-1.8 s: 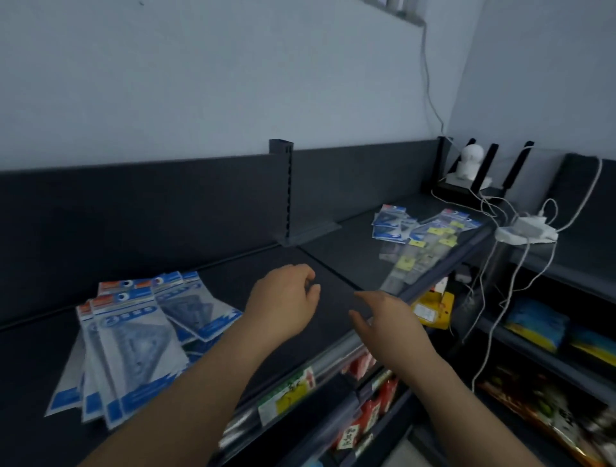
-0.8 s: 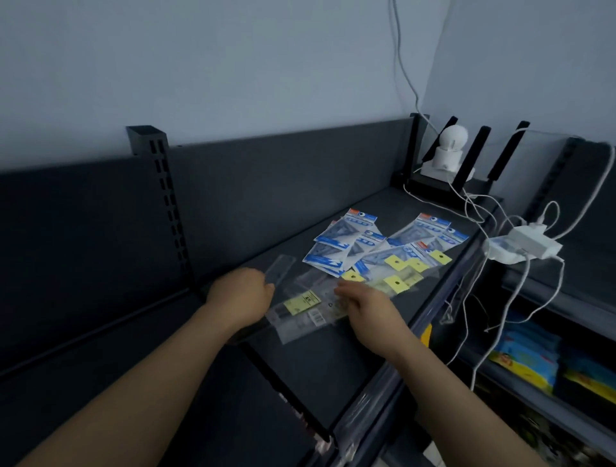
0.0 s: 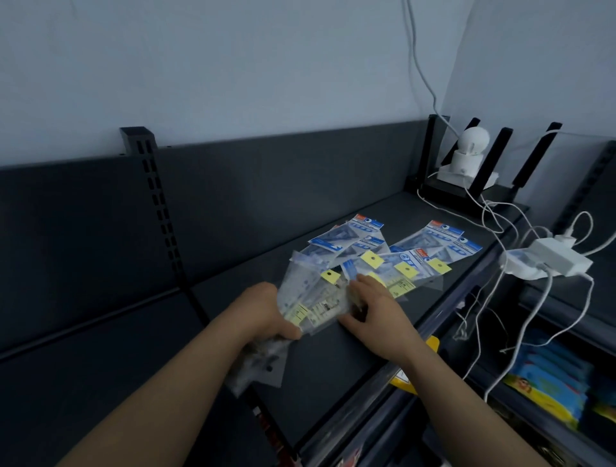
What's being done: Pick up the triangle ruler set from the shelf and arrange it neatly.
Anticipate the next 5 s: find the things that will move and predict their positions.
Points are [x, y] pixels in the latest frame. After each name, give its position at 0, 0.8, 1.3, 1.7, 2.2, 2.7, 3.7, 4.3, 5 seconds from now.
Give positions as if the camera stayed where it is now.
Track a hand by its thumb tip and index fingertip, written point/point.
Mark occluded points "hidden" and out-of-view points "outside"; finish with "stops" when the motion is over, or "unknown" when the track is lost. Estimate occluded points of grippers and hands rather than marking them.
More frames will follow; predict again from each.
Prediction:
bunch of clear rulers with yellow tags: [296, 313] [233, 306] [241, 308] [211, 317] [9, 448] hidden hidden hidden hidden
clear ruler with yellow tag: hidden [337, 310] [304, 304] [255, 303] [96, 381] hidden hidden hidden hidden
left hand: [302, 336]/[283, 314] [232, 300]/[229, 305] [239, 309]/[246, 305] [218, 305]/[213, 292] [15, 416]/outside unknown
right hand: [340, 312]/[347, 276] [330, 315]/[335, 304] [308, 285]/[300, 270] [245, 291]/[254, 276] [47, 377]/[66, 338] unknown

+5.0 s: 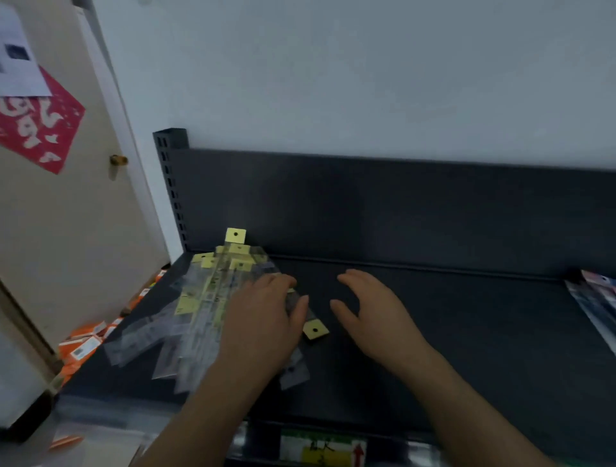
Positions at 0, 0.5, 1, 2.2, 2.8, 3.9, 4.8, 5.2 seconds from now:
left hand: [308, 291]/[296, 279] [528, 352]/[509, 332] outside outside outside outside outside outside
right hand: [330, 297]/[337, 266] [561, 351]/[557, 311] outside outside outside outside outside outside

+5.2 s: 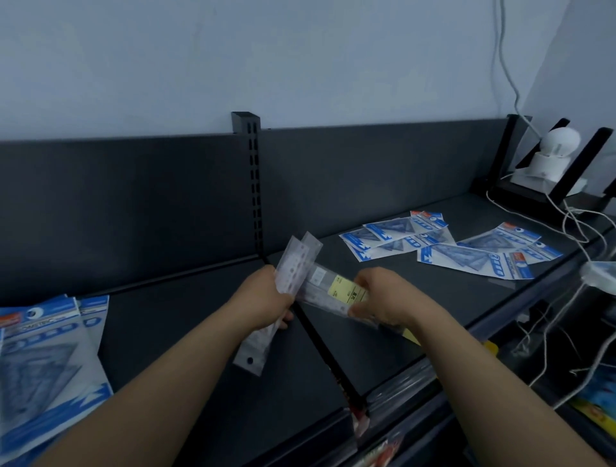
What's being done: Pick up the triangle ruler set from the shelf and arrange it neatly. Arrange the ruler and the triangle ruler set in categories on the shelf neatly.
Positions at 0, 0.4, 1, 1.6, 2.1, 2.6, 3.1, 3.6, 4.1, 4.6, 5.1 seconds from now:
bunch of plain clear rulers: [278, 301] [233, 307] outside hidden hidden hidden hidden hidden hidden hidden hidden
pair of sleeved rulers with yellow label: [356, 301] [326, 283] [120, 358] hidden hidden hidden hidden hidden hidden hidden hidden
left hand: [291, 296]/[288, 286] [233, 299]/[238, 286] outside unknown
right hand: [350, 309]/[353, 293] [322, 280]/[320, 279] [97, 361]/[80, 360] unknown

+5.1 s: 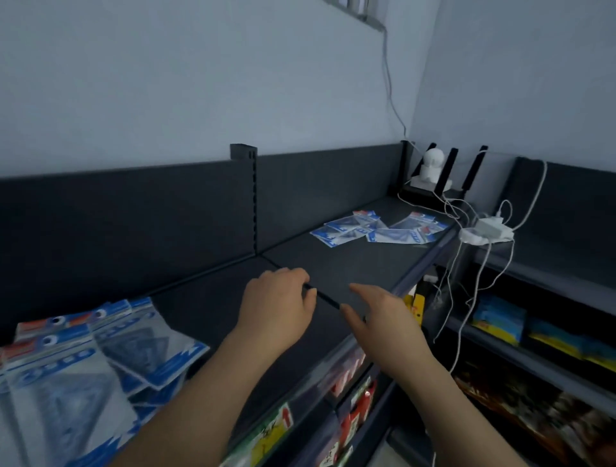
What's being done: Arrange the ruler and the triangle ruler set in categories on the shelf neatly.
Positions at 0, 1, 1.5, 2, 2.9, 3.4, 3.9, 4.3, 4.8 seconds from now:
bunch of blue triangle ruler packs: [345, 229] [348, 228] [338, 250] [331, 239] [327, 249] [283, 253] [163, 308] [33, 389] [5, 424]
blue triangle ruler pack: [398, 236] [402, 232] [392, 240] [393, 242] [370, 243] [334, 244] [238, 276] [139, 341] hidden
left hand: [315, 283]/[310, 276] [348, 233]/[342, 219] [346, 242]/[324, 231] [340, 234]/[338, 231] [335, 244]/[324, 238] [285, 250]/[273, 244] [167, 306]/[143, 303] [24, 405]/outside outside
right hand: [342, 303]/[347, 281] [386, 241]/[387, 240] [381, 247]/[383, 236] [384, 243]/[389, 239] [353, 239]/[356, 222] [315, 234]/[322, 212] [205, 266]/[205, 241] [90, 328]/[90, 303] [36, 366]/[55, 333]

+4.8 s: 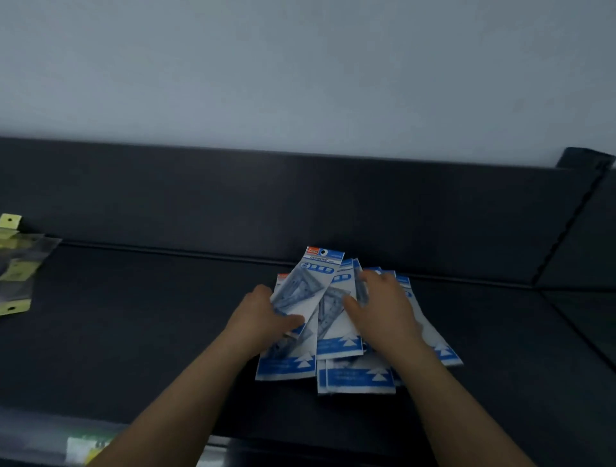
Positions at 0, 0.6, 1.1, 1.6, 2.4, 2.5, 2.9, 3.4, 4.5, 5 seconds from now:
bunch of blue triangle ruler packs: [310, 313] [303, 301] stops
left hand: [302, 317]/[278, 306] [398, 303]/[394, 272] outside outside outside outside outside outside outside outside
right hand: [344, 292]/[356, 275] [423, 311]/[430, 290] outside outside outside outside outside outside outside outside

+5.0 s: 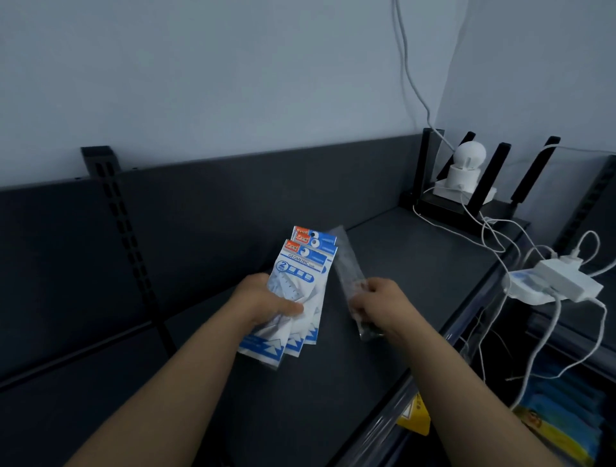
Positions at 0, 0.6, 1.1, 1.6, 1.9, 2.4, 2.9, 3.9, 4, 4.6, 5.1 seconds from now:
small stack of blue triangle ruler packs: [294, 294] [190, 322] outside outside outside outside hidden hidden hidden hidden hidden
single clear ruler in plain sleeve: [353, 282] [231, 315] outside outside outside hidden hidden hidden hidden hidden hidden
left hand: [302, 315]/[292, 296] [181, 346]/[171, 330] outside outside unknown
right hand: [354, 303]/[350, 297] [216, 334]/[213, 322] outside outside outside unknown

